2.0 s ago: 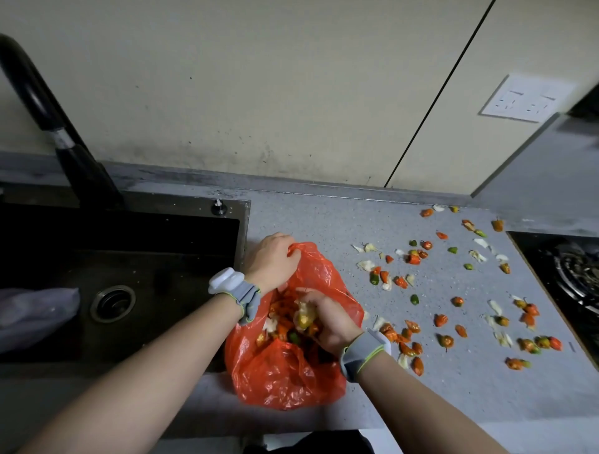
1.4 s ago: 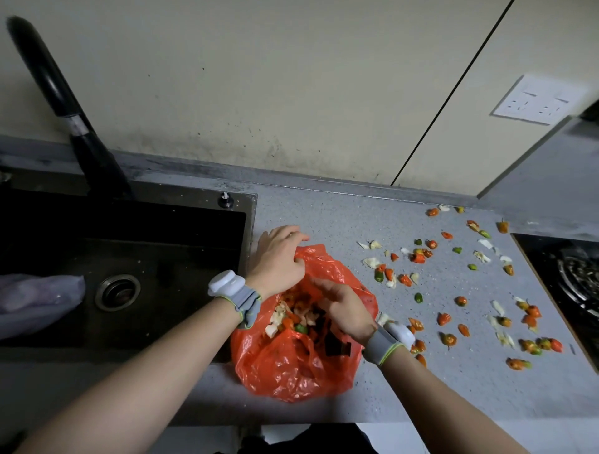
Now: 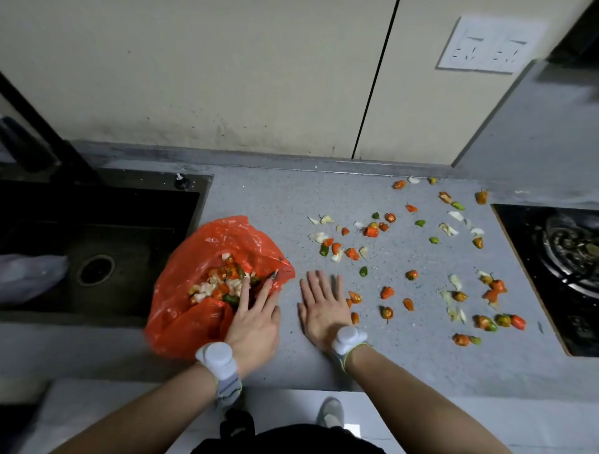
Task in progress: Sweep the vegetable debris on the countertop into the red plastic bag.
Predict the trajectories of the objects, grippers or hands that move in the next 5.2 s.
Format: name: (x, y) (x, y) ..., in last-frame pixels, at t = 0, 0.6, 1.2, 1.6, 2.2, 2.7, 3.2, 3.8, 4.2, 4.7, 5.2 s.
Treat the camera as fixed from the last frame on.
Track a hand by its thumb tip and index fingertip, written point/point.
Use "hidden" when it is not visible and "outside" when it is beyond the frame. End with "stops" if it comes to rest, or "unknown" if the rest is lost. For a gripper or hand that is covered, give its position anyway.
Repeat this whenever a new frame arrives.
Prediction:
handful of pepper and garlic scraps: (354, 307) (374, 304) (390, 292) (392, 295) (392, 295) (393, 294) (392, 294) (383, 293) (374, 294) (387, 283) (362, 249)
left hand: (271, 332)/(266, 311) (313, 335)/(318, 307) (333, 317)/(323, 290) (337, 305)/(320, 284) (338, 302)/(320, 280) (339, 303)/(320, 281) (337, 303)/(320, 281) (338, 304)/(320, 280) (338, 304)/(321, 281) (339, 302)/(322, 280) (325, 306)/(336, 301)
right hand: (299, 305)/(306, 282) (328, 343)/(325, 318) (407, 298)/(405, 279) (498, 316)/(522, 312) (464, 274)/(467, 259) (423, 280)/(431, 268) (419, 268)/(428, 257) (371, 291)/(377, 270) (369, 302)/(379, 277) (385, 280)/(390, 269) (359, 248)/(355, 232)

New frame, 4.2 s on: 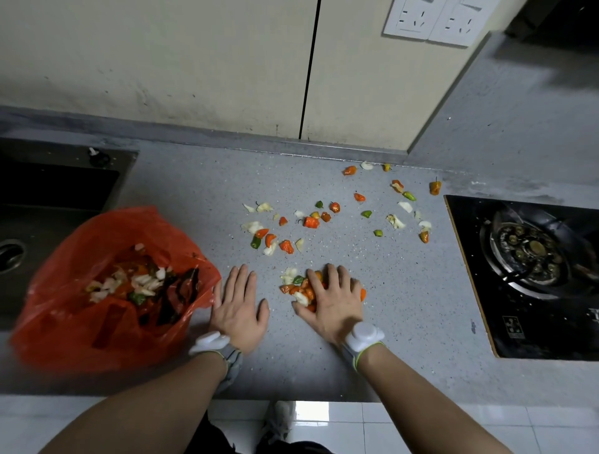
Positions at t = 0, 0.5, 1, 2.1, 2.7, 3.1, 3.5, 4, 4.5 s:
handful of pepper and garlic scraps: (309, 290) (323, 280) (286, 245) (127, 262) hidden hidden hidden hidden hidden
handful of pepper and garlic scraps: hidden hidden hidden (318, 314) (318, 314) (318, 314) (333, 309) (286, 271) (263, 241)
left hand: (263, 304)/(250, 277) (263, 301)/(251, 276) (228, 312)/(245, 305) (80, 267)/(113, 256) (127, 220)/(161, 215) (265, 259)/(277, 256) (264, 300)/(258, 283) (264, 301)/(260, 278) (263, 302)/(259, 277)
right hand: (295, 302)/(313, 273) (316, 278)/(324, 266) (276, 245)/(273, 227) (70, 285)/(46, 286) (145, 266)/(135, 241) (330, 294)/(339, 276) (317, 326)/(362, 291) (272, 288)/(300, 244) (257, 261)/(265, 236)

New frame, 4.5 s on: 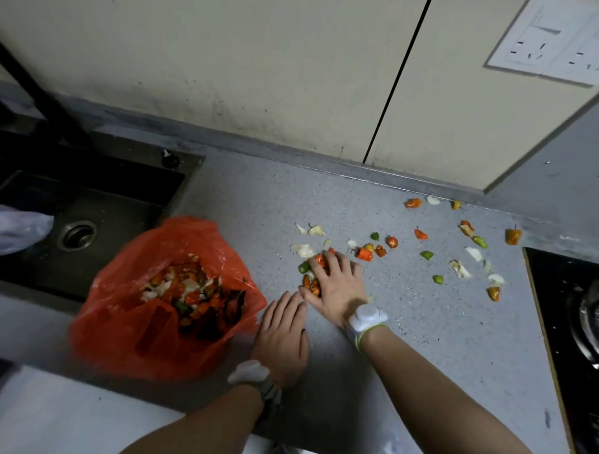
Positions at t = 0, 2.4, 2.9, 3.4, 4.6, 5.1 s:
handful of pepper and garlic scraps: (315, 273) hidden (119, 329) hidden hidden hidden
handful of pepper and garlic scraps: hidden (336, 301) (336, 301) (336, 301) (315, 278) (307, 252)
right hand: (302, 288)/(314, 261) (121, 284)/(91, 277) (145, 278)/(143, 259) (200, 284)/(189, 251) (301, 284)/(329, 246) (280, 255)/(289, 227)

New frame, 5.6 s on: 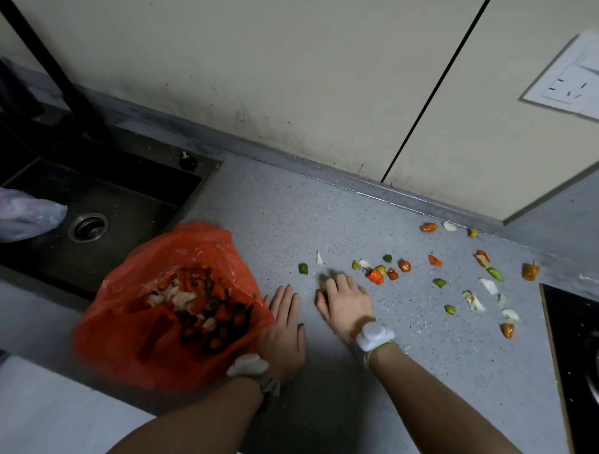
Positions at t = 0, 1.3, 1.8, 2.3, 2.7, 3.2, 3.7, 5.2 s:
handful of pepper and garlic scraps: (337, 290) (198, 293) hidden hidden hidden hidden hidden hidden
handful of pepper and garlic scraps: (480, 279) (480, 279) (480, 279) (480, 279) (480, 279) (480, 279) (480, 279) (439, 277)
right hand: (320, 294)/(331, 293) (187, 296)/(179, 290) (177, 296)/(154, 285) (232, 290)/(216, 263) (378, 325)/(388, 295) (473, 365)/(502, 345) (510, 335)/(542, 319) (455, 242)/(457, 233)

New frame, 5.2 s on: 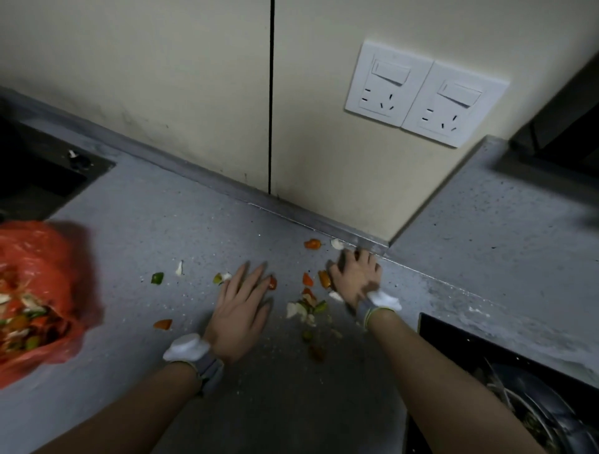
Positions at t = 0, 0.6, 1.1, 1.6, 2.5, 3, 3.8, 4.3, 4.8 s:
handful of pepper and garlic scraps: (314, 298) (299, 301) (296, 312) (259, 308) (219, 325) (241, 313) (225, 325) (241, 319) (232, 313)
left hand: (268, 301)/(270, 273) (245, 292)/(249, 267) (208, 313)/(219, 290) (153, 352)/(167, 328) (128, 359)/(135, 332) (131, 363)/(135, 338) (126, 360)/(131, 337) stops
right hand: (331, 261)/(343, 252) (288, 263)/(297, 244) (314, 291)/(309, 271) (258, 308)/(279, 282) (170, 275)/(189, 265) (166, 330)/(182, 314) (215, 330)/(224, 310) (234, 327)/(269, 295) (194, 335)/(224, 299)

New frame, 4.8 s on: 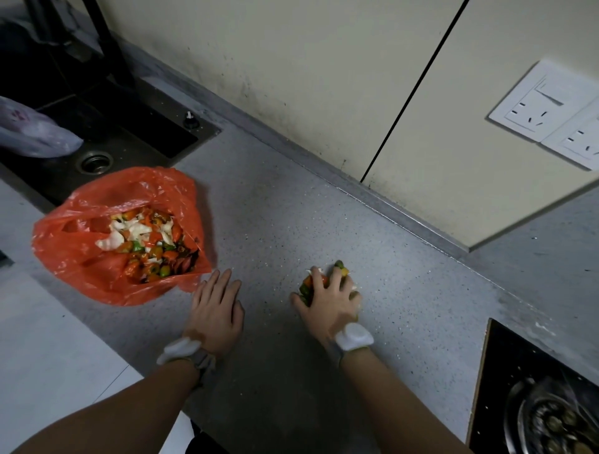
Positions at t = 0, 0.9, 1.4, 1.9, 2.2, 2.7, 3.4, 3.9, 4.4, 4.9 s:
handful of pepper and garlic scraps: (324, 282) (345, 287) (212, 237) (138, 232) hidden hidden hidden hidden hidden hidden
handful of pepper and garlic scraps: hidden (341, 328) (341, 328) (341, 328) (341, 328) (341, 328) (341, 328) (341, 328) (329, 296) (318, 287)
left hand: (238, 301)/(236, 282) (227, 307)/(233, 286) (143, 294)/(161, 289) (86, 268)/(113, 262) (124, 228)/(146, 239) (123, 194)/(137, 183) (273, 304)/(277, 282) (280, 313)/(281, 292) (255, 295)/(258, 274) (257, 297)/(259, 276)
right hand: (294, 293)/(317, 268) (338, 277)/(340, 283) (208, 228)/(207, 230) (139, 212)/(131, 213) (115, 220)/(106, 226) (120, 208)/(119, 195) (403, 434)/(442, 427) (336, 386)/(382, 371) (298, 297)/(351, 283) (297, 276)/(325, 263)

